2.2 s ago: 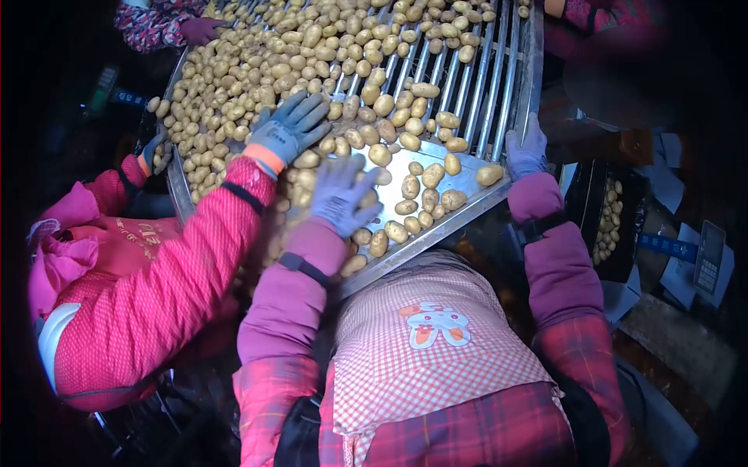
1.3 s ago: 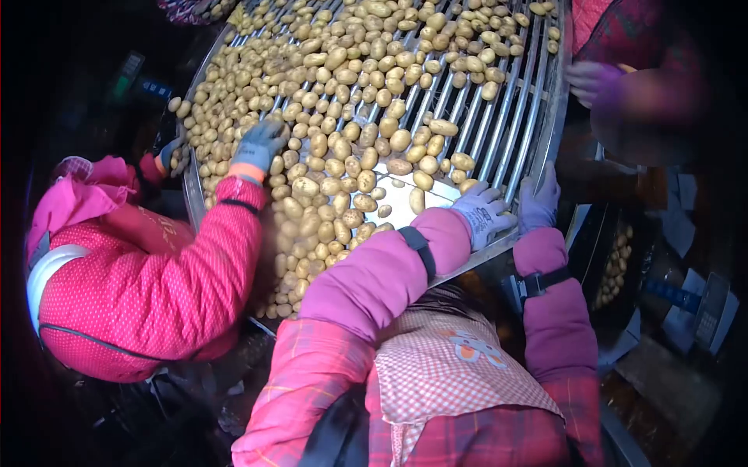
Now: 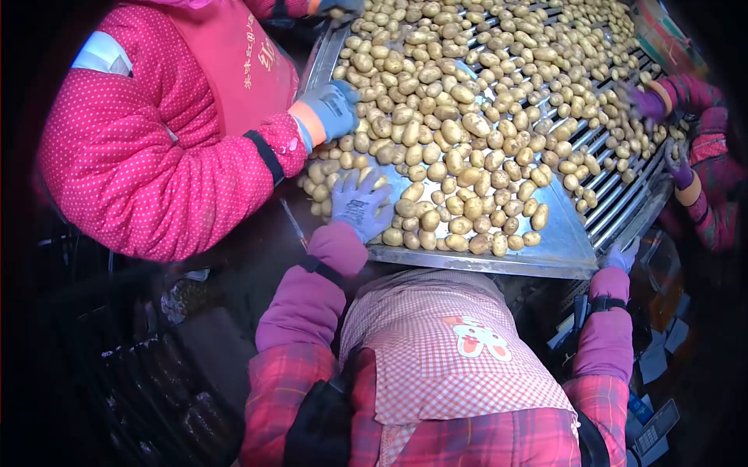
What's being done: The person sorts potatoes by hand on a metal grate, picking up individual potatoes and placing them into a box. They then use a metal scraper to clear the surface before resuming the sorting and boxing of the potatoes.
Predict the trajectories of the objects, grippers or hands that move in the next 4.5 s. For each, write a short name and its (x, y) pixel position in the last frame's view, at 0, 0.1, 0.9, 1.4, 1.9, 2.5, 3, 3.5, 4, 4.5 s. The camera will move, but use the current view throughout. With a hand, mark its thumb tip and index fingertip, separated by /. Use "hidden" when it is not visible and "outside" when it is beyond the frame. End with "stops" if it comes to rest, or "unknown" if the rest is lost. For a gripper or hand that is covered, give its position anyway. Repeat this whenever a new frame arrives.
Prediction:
small pale yellow potato: hidden hidden hidden hidden hidden hidden (402, 225) (349, 279) (524, 300) (631, 305)
left hand: (388, 211)/(390, 187) (370, 215)/(370, 192) (466, 128)/(460, 90) (404, 184)/(395, 157) (423, 231)/(425, 196) (473, 170)/(475, 158) (403, 229)/(409, 210) (333, 281)/(348, 262) (425, 246)/(432, 215) (465, 230)/(469, 218)
right hand: (619, 240)/(637, 237) (616, 240)/(635, 237) (612, 240)/(632, 237) (615, 240)/(635, 236) (615, 238)/(634, 236) (613, 237)/(632, 238) (584, 243)/(604, 223) (428, 240)/(446, 195) (439, 233)/(427, 222) (621, 299)/(626, 293)

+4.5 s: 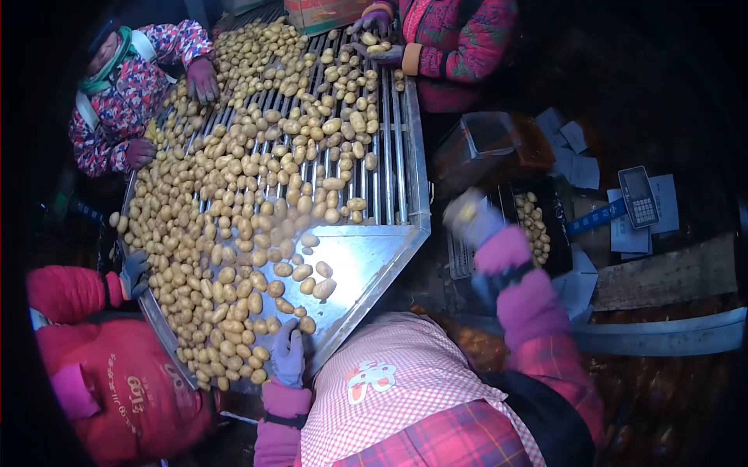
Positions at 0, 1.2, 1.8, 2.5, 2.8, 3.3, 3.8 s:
left hand: (295, 333)/(293, 322) (276, 318)/(255, 311) (282, 307)/(262, 290) (287, 298)/(272, 283) (296, 257)/(278, 236) (278, 326)/(257, 307) (283, 326)/(262, 311)
right hand: (452, 223)/(451, 214) (291, 288)/(276, 271) (282, 211)/(273, 193) (242, 144)/(243, 128) (252, 189)/(240, 173) (285, 295)/(266, 286) (364, 111)/(373, 101)

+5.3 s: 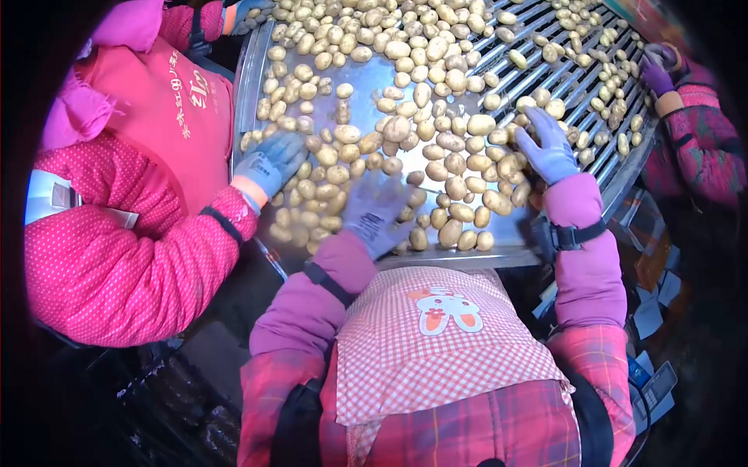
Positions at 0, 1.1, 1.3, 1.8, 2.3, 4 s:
oval yellow potato: hidden hidden hidden (535, 216) (509, 224) (561, 249)
tan potato: hidden hidden hidden hidden (499, 199) (576, 230)
left hand: (412, 227)/(414, 191) (363, 232)/(360, 213) (365, 228)/(362, 214) (412, 132)/(400, 109) (438, 221)/(439, 209) (500, 133)/(505, 127)
right hand: (515, 135)/(521, 110) (437, 219)/(448, 189) (426, 204)/(445, 184) (527, 213)/(522, 204) (510, 196)/(488, 178) (585, 235)/(564, 208)

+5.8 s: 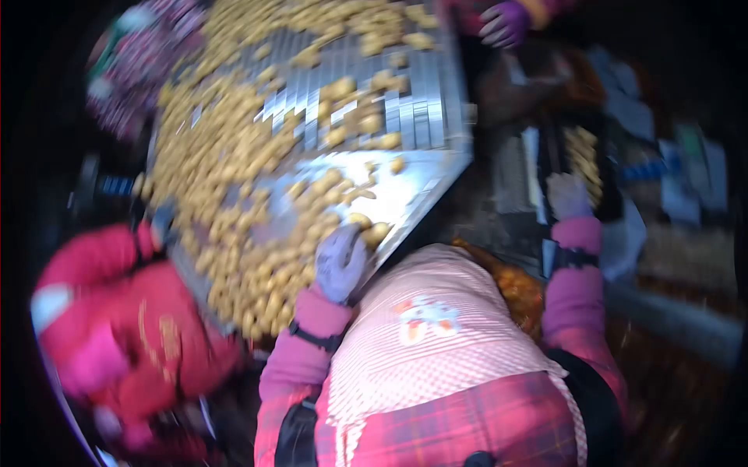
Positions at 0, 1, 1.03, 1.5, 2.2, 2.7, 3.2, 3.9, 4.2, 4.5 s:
left hand: (363, 244)/(360, 227) (292, 283)/(274, 273) (301, 286)/(282, 273) (326, 292)/(304, 275) (334, 298)/(312, 283) (337, 299)/(313, 285) (343, 289)/(320, 275) (341, 290)/(314, 276) (343, 292)/(318, 278) (346, 295)/(321, 280)
right hand: (564, 180)/(561, 176) (313, 189)/(305, 171) (319, 192)/(310, 173) (364, 127)/(366, 108) (339, 107)/(336, 85) (393, 66)/(396, 53) (366, 124)/(357, 106) (329, 148)/(319, 134) (311, 188)/(310, 173) (307, 212)/(319, 189)

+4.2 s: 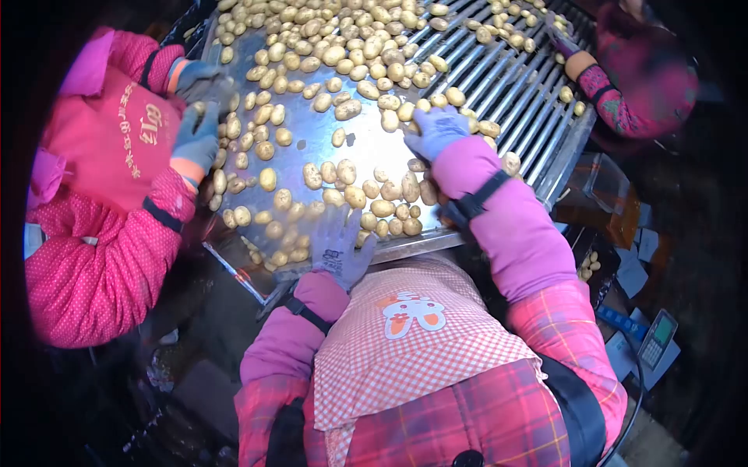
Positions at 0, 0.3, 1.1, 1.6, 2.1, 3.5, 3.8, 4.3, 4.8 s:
pale blemished potato: (510, 163) (510, 163) (508, 155) (578, 209) hidden hidden hidden hidden hidden
left hand: (369, 239)/(358, 210) (369, 243)/(359, 214) (371, 241)/(363, 214) (371, 241)/(366, 214) (474, 243)/(486, 213) (377, 255)/(377, 222) (384, 255)/(383, 222) (378, 207)/(377, 176) (361, 254)/(355, 222)
right hand: (414, 134)/(421, 122) (401, 149)/(418, 140) (500, 166)/(511, 147) (580, 189)/(576, 176) (584, 218)/(595, 208) (583, 191)/(585, 179) (539, 193)/(549, 177) (397, 186)/(407, 157) (462, 128)/(475, 110)

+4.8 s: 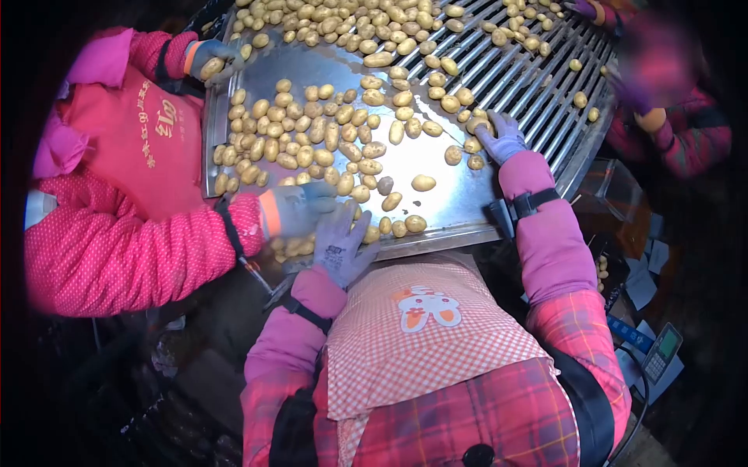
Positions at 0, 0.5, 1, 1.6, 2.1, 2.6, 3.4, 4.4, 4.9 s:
oblong brown potato: (528, 183) (528, 183) (525, 178) (487, 226) (485, 236) (639, 205) hidden hidden hidden
left hand: (372, 246)/(367, 215) (374, 241)/(369, 214) (377, 243)/(371, 217) (389, 212)/(393, 203) (473, 221)/(484, 187) (467, 221)/(472, 203) (435, 166)/(431, 141) (470, 94)/(468, 77) (443, 130)/(437, 116)
right hand: (476, 129)/(490, 111) (438, 147)/(443, 127) (525, 180)/(531, 166) (488, 218)/(480, 189) (493, 214)/(474, 202) (638, 216)/(632, 205) (554, 178)/(576, 169) stops

